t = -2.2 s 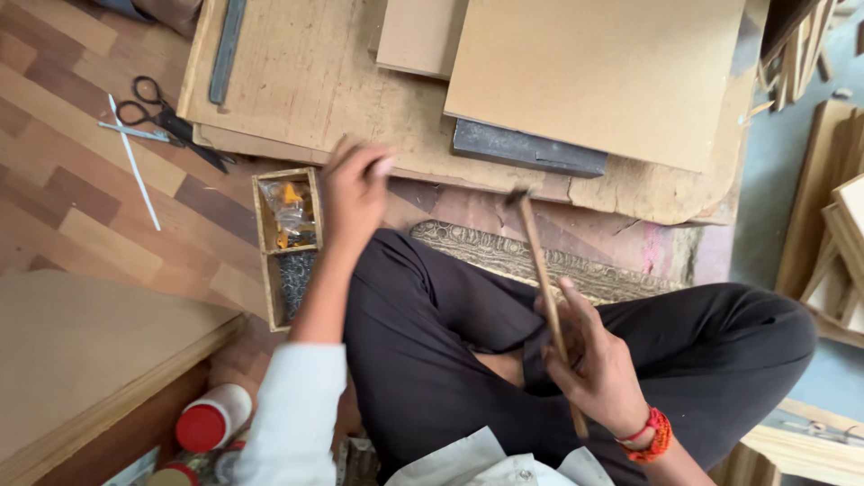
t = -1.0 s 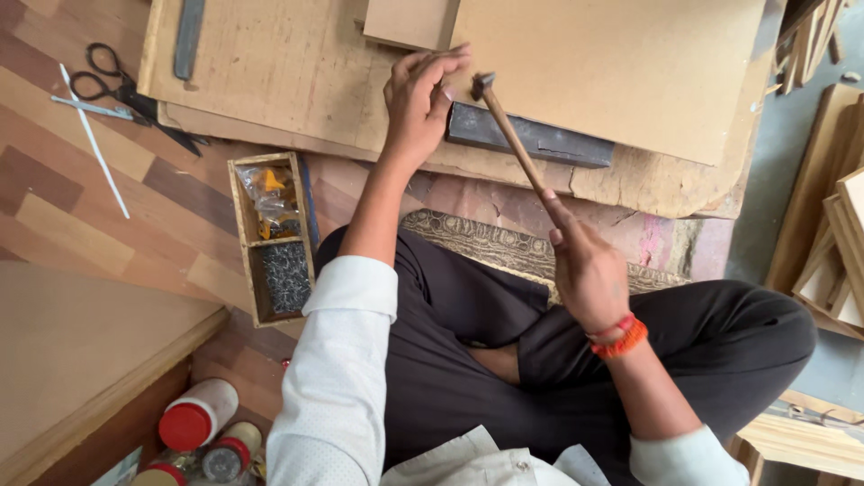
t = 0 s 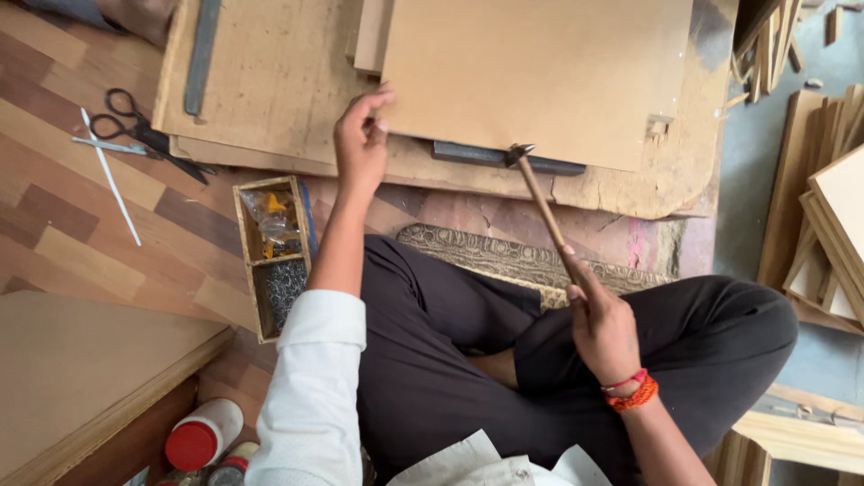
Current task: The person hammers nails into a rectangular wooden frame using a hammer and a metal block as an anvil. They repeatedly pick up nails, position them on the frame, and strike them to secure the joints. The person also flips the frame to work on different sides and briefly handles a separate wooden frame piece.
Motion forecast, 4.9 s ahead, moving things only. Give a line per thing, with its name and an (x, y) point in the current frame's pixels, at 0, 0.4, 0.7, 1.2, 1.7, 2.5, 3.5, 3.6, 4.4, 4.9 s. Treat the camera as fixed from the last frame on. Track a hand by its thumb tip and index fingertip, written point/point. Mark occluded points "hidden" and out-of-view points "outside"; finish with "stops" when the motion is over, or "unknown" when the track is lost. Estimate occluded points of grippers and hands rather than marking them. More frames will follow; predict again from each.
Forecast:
small wooden-handled hammer: (558, 240) (566, 237) (566, 232) (540, 217) (531, 200) (531, 201) (650, 227) (655, 236) (588, 221) (587, 223)
tan board with wooden frame attached: (520, 70) (500, 73) (500, 73) (500, 73) (497, 85) (500, 77) outside stops
left hand: (384, 120)/(396, 86) (291, 233)/(289, 230) (302, 281)/(300, 274) (357, 182)/(360, 170) (461, 134)/(454, 133) (440, 134)/(455, 116) unknown
right hand: (572, 288)/(572, 249) (575, 286)/(581, 246) (574, 286)/(580, 249) (553, 269)/(552, 229) (552, 258)/(548, 219) (546, 254)/(543, 219) (655, 286)/(662, 247) (659, 290)/(666, 254) (601, 277)/(603, 237) (597, 279)/(600, 241)

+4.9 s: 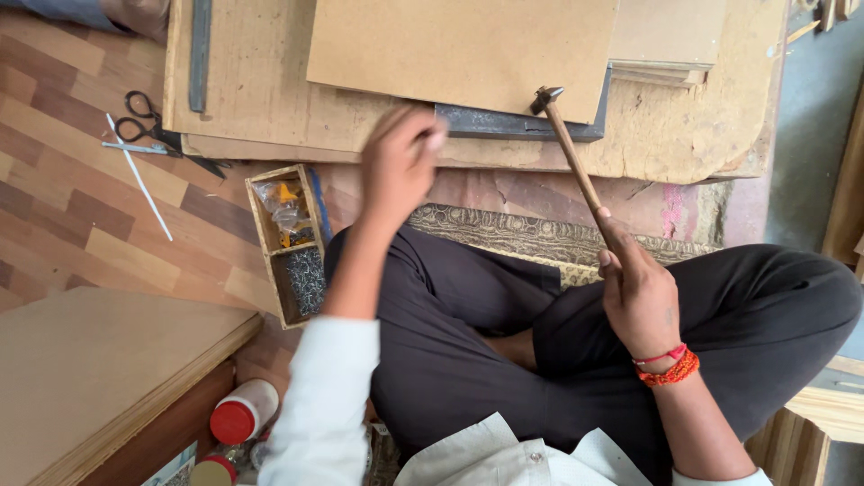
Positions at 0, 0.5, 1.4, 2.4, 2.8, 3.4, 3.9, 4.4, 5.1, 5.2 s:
small wooden-handled hammer: (590, 193) (573, 177) (599, 196) (630, 197) (628, 198) (637, 185) (636, 191) (650, 209) (570, 299) (549, 324)
tan board with wooden frame attached: (462, 45) (458, 48) (456, 45) (464, 42) (464, 42) (462, 42) (461, 36) (460, 33) outside outside
left hand: (438, 134)/(435, 131) (501, 109)/(492, 105) (476, 103)/(492, 88) (310, 281)/(309, 277) (412, 168)/(415, 151) (561, 115)/(554, 112) (534, 106)/(557, 88) (533, 110)/(558, 78) (437, 89)/(398, 69) (346, 82)/(301, 82)
right hand: (603, 254)/(604, 212) (595, 239)/(598, 201) (602, 241)/(604, 204) (636, 258)/(642, 209) (636, 261)/(640, 216) (637, 263)/(649, 219) (642, 269)/(652, 228) (646, 272)/(662, 232) (577, 348)/(581, 301) (561, 363)/(555, 325)

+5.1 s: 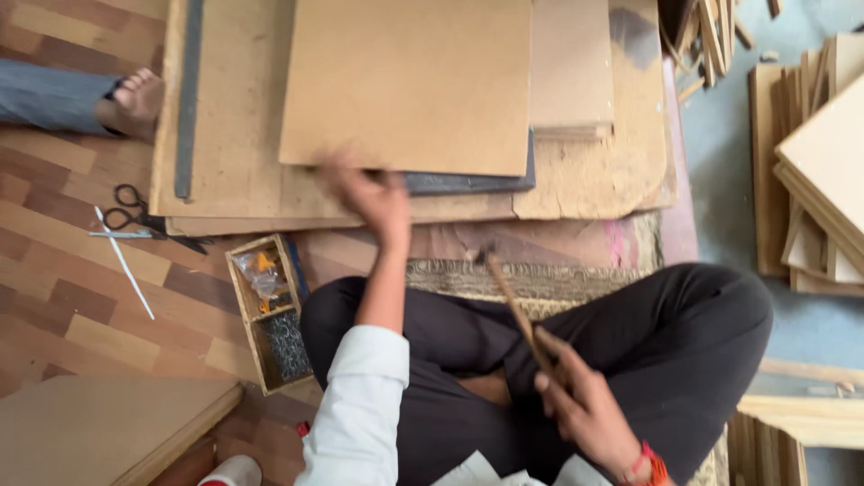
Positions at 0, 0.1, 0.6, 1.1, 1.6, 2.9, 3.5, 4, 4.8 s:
small wooden-handled hammer: (527, 331) (514, 358) (511, 384) stops
tan board with wooden frame attached: (409, 74) (410, 63) (462, 78) (781, 283) outside outside stops
open rectangular wooden frame: hidden hidden outside outside outside outside (827, 180) (629, 199) (559, 198)
left hand: (390, 161)/(354, 148) (312, 162)/(272, 165) (425, 218)/(359, 152) (722, 465)/(753, 419) (579, 316)/(584, 290) (481, 261)/(481, 244) (323, 158)/(357, 147) (301, 167)/(327, 173) (184, 125)/(190, 112)
right hand: (540, 377)/(538, 332) (528, 395)/(521, 360) (543, 285)/(580, 223) (783, 406)/(785, 367) outside outside outside outside (808, 252)/(799, 241)

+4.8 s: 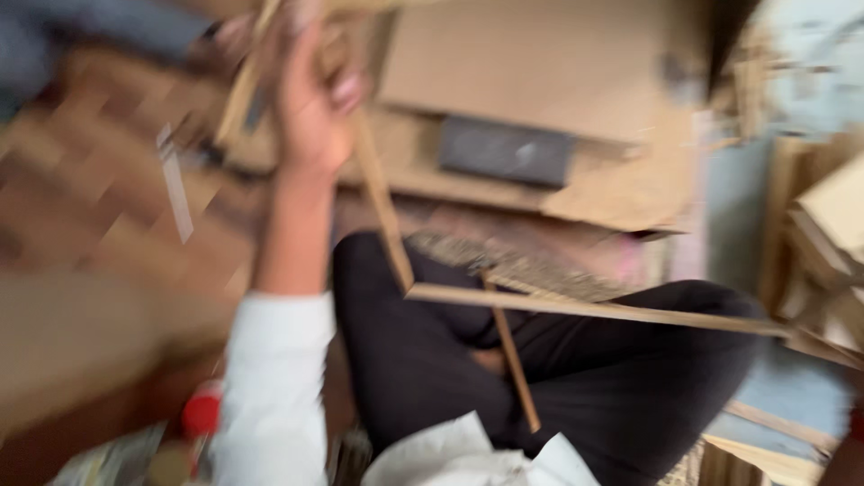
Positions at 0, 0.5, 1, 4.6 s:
open rectangular wooden frame: (594, 149) (571, 162) (552, 173) (540, 71)
plain pale MDF sheet: (95, 331) (95, 331) (95, 331) (72, 92)

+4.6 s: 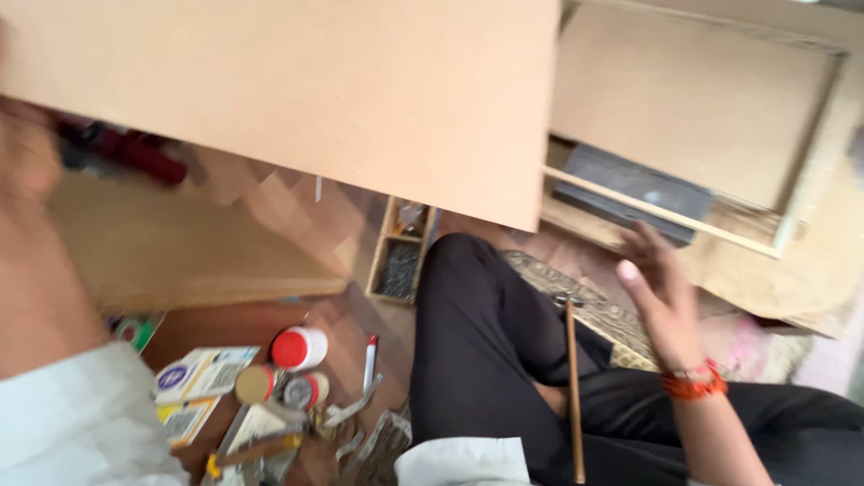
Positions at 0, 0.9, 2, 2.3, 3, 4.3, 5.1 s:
open rectangular wooden frame: (682, 128) (621, 192) hidden hidden hidden hidden hidden
plain pale MDF sheet: (297, 81) (659, 120) (599, 129) (581, 135) (570, 136) (564, 134) (553, 119)
left hand: (49, 52)/outside (502, 138)/(501, 117) (466, 136)/(462, 119) (462, 127)/(456, 113) (402, 230)/(403, 230) (402, 266)/(403, 262) (644, 183)/(644, 176)
right hand: (630, 266)/(641, 225) (771, 226)/(805, 201) (712, 229)/(719, 216) (699, 228)/(705, 221) (680, 222)/(684, 215) (666, 214)/(664, 211) (620, 301)/(632, 281)

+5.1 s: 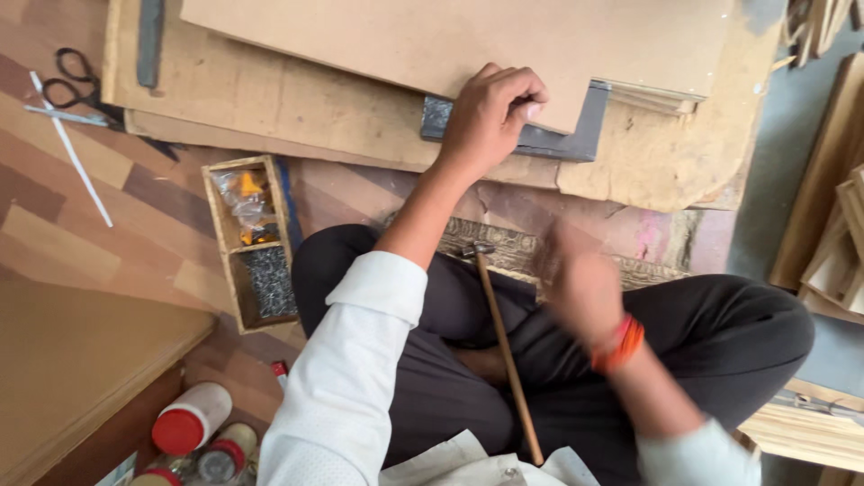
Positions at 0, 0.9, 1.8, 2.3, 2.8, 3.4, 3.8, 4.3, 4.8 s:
small wooden-handled hammer: (508, 354) (615, 224) (632, 255) (598, 221) (610, 208) (550, 197) (541, 195) (538, 199) (535, 200)
plain pale MDF sheet: (391, 38) (390, 40) (395, 40) (404, 28) (540, 40) (623, 47) (619, 60) stops
left hand: (535, 104)/(534, 97) (544, 123)/(537, 117) (510, 109)/(541, 88) (350, 37)/outside (354, 99)/(335, 60) (433, 119)/(430, 99) (258, 236)/(253, 238) (272, 274)/(269, 272) (441, 106)/(435, 98)
right hand: (537, 255)/(546, 230) (609, 274)/(632, 237) (620, 293)/(648, 269) (596, 282)/(612, 234) (600, 270)/(622, 224) (553, 259)/(565, 210) (548, 258)/(555, 215) (548, 262)/(557, 215) (543, 258)/(549, 212)

